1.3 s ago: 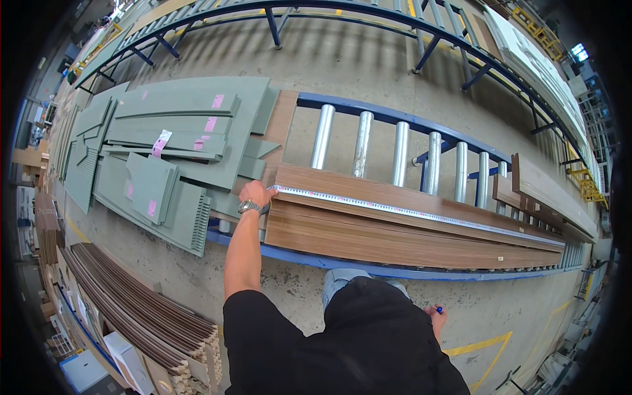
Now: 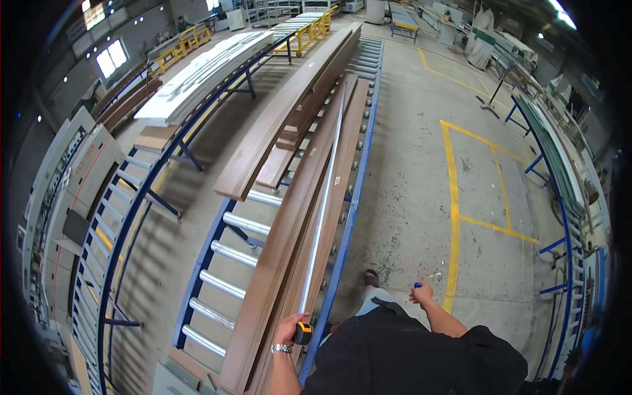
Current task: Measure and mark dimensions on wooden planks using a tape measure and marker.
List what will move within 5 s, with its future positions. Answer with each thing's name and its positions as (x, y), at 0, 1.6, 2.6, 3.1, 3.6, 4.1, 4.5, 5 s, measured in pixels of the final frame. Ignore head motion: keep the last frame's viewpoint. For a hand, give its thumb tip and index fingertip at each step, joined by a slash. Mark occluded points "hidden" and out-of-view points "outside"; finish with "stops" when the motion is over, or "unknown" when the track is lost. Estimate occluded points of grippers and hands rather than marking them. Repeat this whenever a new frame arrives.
yellow and black tape measure: (303, 333) (411, 173) (401, 112) (379, 100) (362, 97) (362, 92) stops
blue marker: (417, 285) (469, 236) (445, 120) (445, 123) (420, 91) (400, 79) (402, 84) (406, 85)
left hand: (301, 315)/(308, 316) (409, 167)/(407, 173) (395, 110)/(395, 115) (373, 99)/(372, 105) (358, 97)/(352, 102) (381, 95)/(379, 100) (366, 98)/(367, 101) (363, 92)/(364, 95)
right hand: (411, 289)/(413, 284) (465, 236)/(465, 235) (441, 119)/(441, 120) (441, 124)/(442, 124) (417, 93)/(417, 92) (398, 80)/(398, 80) (400, 84)/(400, 85) (404, 86)/(404, 86)

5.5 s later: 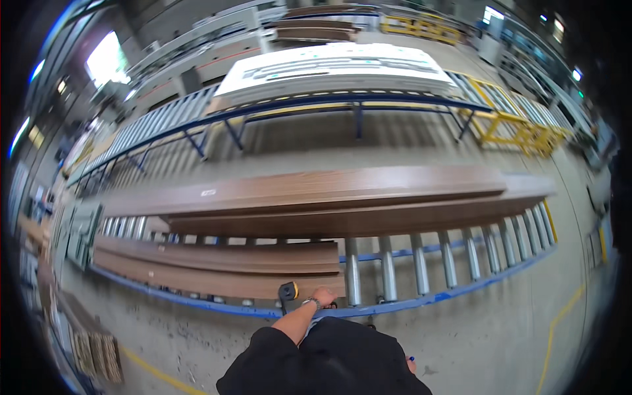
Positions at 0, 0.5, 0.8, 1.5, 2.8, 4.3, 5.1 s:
blue marker: (412, 359) (422, 338) (418, 340) (416, 337) (417, 337) (416, 332) (406, 305)
left hand: (338, 294)/(333, 302) (322, 305)/(316, 315) (325, 303)/(319, 313) (323, 303)/(317, 314) (325, 304)/(318, 314) (324, 308)/(318, 318) (313, 309)/(310, 319)
right hand: (405, 355)/(406, 356) (416, 336)/(415, 336) (412, 338)/(413, 337) (407, 339)/(403, 344) (411, 334)/(408, 339) (419, 353)/(414, 355) (392, 299)/(391, 298)

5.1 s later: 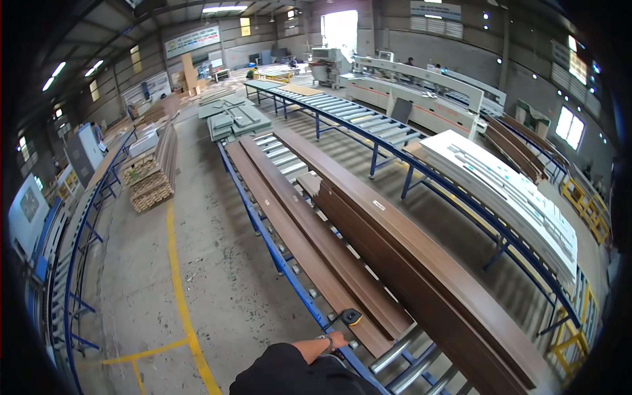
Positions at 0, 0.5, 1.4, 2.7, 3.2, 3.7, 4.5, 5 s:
blue marker: outside (404, 393) outside hidden hidden hidden hidden hidden
left hand: (349, 344)/(337, 347) (317, 348)/(312, 354) (279, 394)/outside outside unknown
right hand: (394, 394)/(393, 393) (397, 390)/(395, 390) outside unknown

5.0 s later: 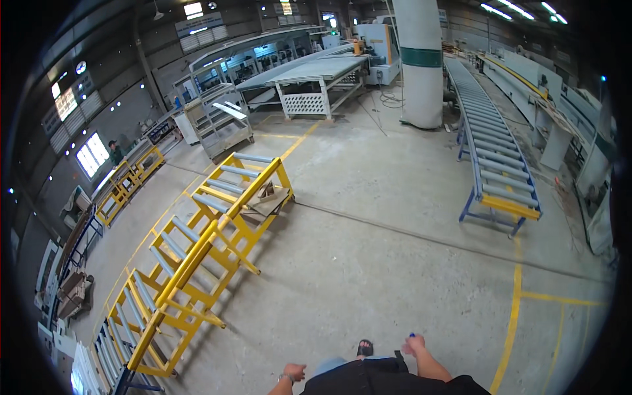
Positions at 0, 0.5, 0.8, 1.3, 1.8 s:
blue marker: (412, 336) (406, 255) (403, 230) (371, 154) (351, 141)
left hand: (309, 369)/(308, 370) (323, 282)/(322, 286) (323, 183)/(323, 188) (318, 186)/(318, 189) (306, 156)/(307, 159)
right hand: (406, 339)/(408, 337) (402, 259)/(404, 258) (396, 230)/(398, 232) (368, 155)/(369, 156) (350, 142)/(352, 143)

